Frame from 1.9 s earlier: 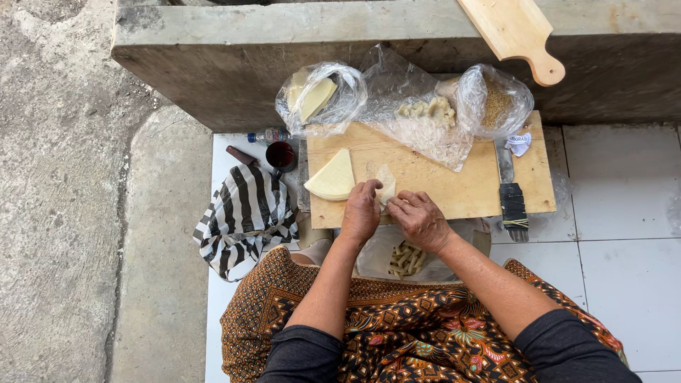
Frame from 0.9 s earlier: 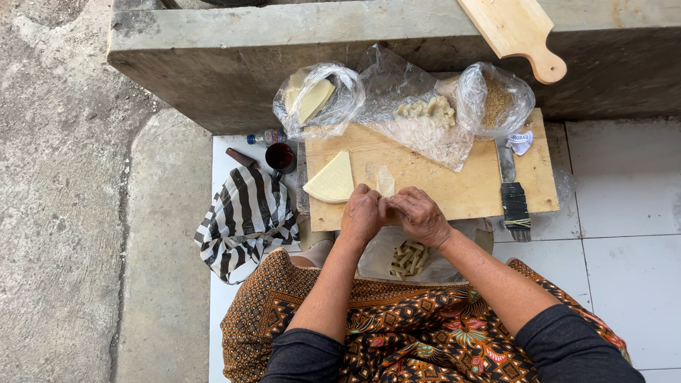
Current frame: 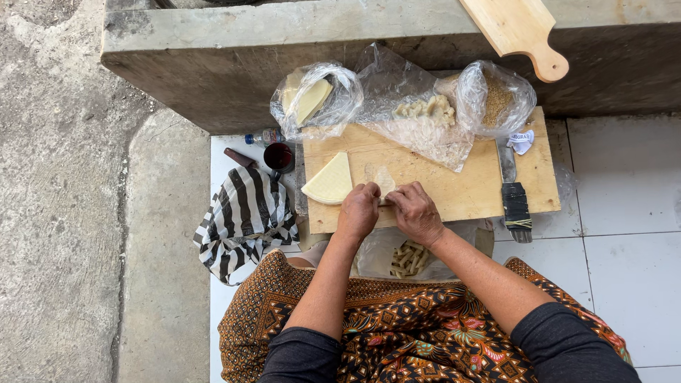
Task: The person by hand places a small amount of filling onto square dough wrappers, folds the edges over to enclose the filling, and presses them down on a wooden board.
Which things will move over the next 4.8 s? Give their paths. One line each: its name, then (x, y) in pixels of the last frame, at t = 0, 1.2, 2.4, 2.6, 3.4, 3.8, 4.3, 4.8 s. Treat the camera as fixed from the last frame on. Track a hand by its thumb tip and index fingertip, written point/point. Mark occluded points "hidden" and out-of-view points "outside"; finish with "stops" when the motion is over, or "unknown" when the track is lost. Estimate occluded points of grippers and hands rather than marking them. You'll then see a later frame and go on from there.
thin triangular dough wrapper: (384, 186) (384, 187) (383, 183) (385, 180) (380, 173) (419, 248) hidden hidden
left hand: (377, 198)/(377, 192) (377, 195)/(375, 195) (376, 200)/(380, 195) (375, 192)/(377, 188) (355, 175)/(358, 156) (314, 179)/(312, 173) (321, 198)/(326, 193) (325, 193)/(324, 186)
right hand: (395, 201)/(390, 195) (393, 193)/(394, 189) (393, 193)/(393, 186) (399, 198)/(391, 178) (384, 180)/(389, 164) (415, 227)/(422, 223) (344, 199)/(343, 188) (369, 162)/(367, 161)

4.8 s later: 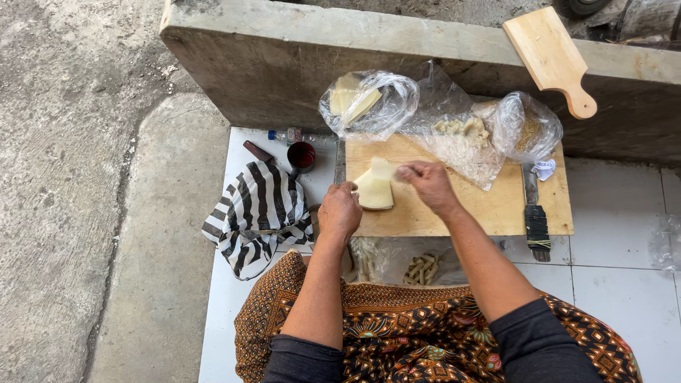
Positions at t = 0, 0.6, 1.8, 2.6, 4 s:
thin triangular dough wrapper: (383, 173) (424, 213) (423, 210) (428, 209) (447, 210)
left hand: (357, 195)/(354, 188) (408, 228)/(407, 224) (409, 228)/(410, 224) (412, 228)/(411, 224) (413, 224)/(416, 224)
right hand: (402, 171)/(398, 169) (462, 174)/(456, 166) (445, 210)/(431, 191) (445, 211)/(431, 204) (470, 216)/(462, 196)

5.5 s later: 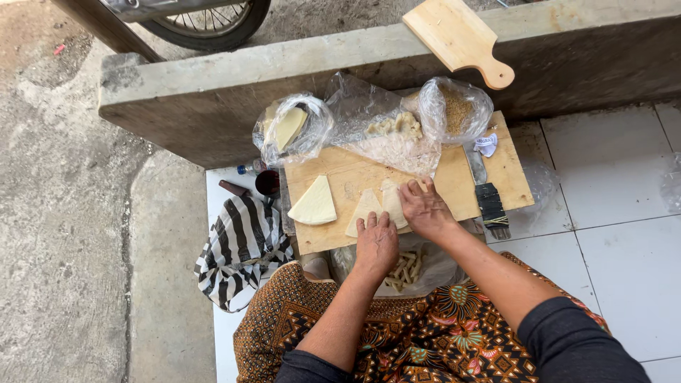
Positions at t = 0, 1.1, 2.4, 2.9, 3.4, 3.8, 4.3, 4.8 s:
small white paper scoop: (485, 145) (486, 146) (407, 164) (399, 175) (405, 178) (456, 114) (455, 115) (447, 121)
left hand: (389, 241)/(388, 226) (400, 228)/(392, 211) (403, 174)/(391, 164) (391, 172)/(387, 168) (393, 177)/(395, 172) (392, 176)/(398, 173) (386, 178)/(394, 175) (379, 181)/(384, 176)
right hand: (410, 205)/(404, 192) (497, 147)/(497, 133) (411, 172)/(406, 172) (409, 174)/(403, 166) (421, 169)/(416, 167) (466, 107)/(464, 107) (465, 114)/(463, 111) (454, 115)/(451, 114)

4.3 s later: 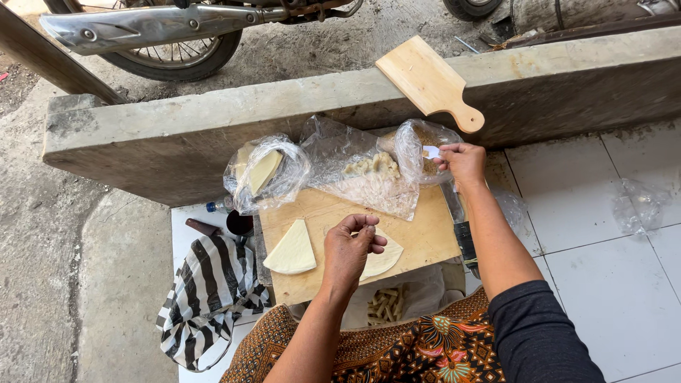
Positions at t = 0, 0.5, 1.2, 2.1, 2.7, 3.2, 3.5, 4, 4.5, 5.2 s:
small white paper scoop: (432, 152) (425, 157) (424, 202) (410, 207) (427, 160) (440, 169) (374, 239) (341, 270) (403, 227) (430, 229)
left hand: (370, 226)/(377, 222) (363, 228)/(368, 222) (349, 234)/(352, 234) (331, 249)/(330, 248) (340, 256)/(335, 254) (336, 259)/(331, 257) (333, 263)/(325, 263) (331, 268)/(321, 269) (339, 268)/(330, 269) (368, 265)/(362, 268)
right hand: (442, 151)/(440, 148) (432, 151)/(428, 150) (436, 198)/(430, 197) (424, 206)/(418, 202) (433, 155)/(431, 152) (451, 168)/(450, 163) (384, 232)/(380, 229) (361, 269)/(348, 265) (414, 221)/(409, 214) (395, 248)/(400, 242)

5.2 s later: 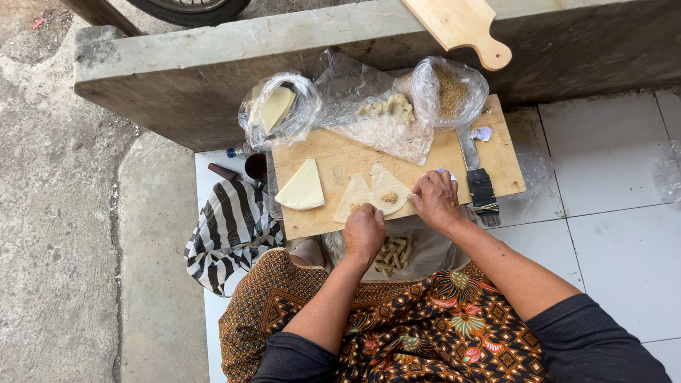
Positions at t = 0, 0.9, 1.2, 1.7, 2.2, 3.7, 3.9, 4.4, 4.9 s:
left hand: (381, 212)/(375, 215) (386, 203)/(379, 200) (385, 202)/(379, 200) (384, 203)/(376, 194) (386, 203)/(384, 195) (382, 201)/(382, 198) (383, 198)/(381, 197) (382, 207)/(382, 204) (379, 202)/(379, 199)
right hand: (411, 198)/(416, 192) (406, 196)/(410, 191) (401, 195)/(404, 187) (407, 205)/(398, 197) (406, 205)/(398, 198) (398, 196)/(394, 190) (397, 196)/(398, 193) (405, 201)/(398, 196) (400, 190)/(392, 188)

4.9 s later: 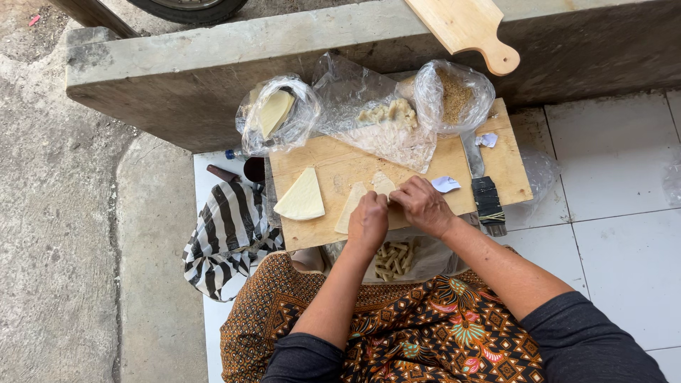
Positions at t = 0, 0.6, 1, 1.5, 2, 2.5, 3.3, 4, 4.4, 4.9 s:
thin triangular dough wrapper: (384, 188) (383, 185) (381, 184) (379, 179) (376, 173) hidden hidden hidden hidden hidden
thin triangular dough wrapper: (350, 207) (350, 207) (350, 207) (350, 207) (350, 207) (350, 207) (345, 224) (351, 217) stops
left hand: (380, 206)/(381, 204) (379, 205)/(381, 199) (379, 213)/(372, 185) (375, 205)/(372, 180) (335, 184)/(335, 173) (348, 220)/(336, 219) (345, 222)/(334, 217) (355, 208)/(353, 206) (355, 215)/(350, 201) (355, 216)/(359, 211)
right hand: (402, 195)/(394, 193) (403, 197)/(393, 190) (392, 208)/(391, 178) (388, 194)/(385, 165) (374, 179)/(379, 168) (400, 204)/(395, 193) (386, 209)/(359, 194) (376, 213)/(381, 210) (371, 207)/(375, 207) (374, 227)/(361, 220)

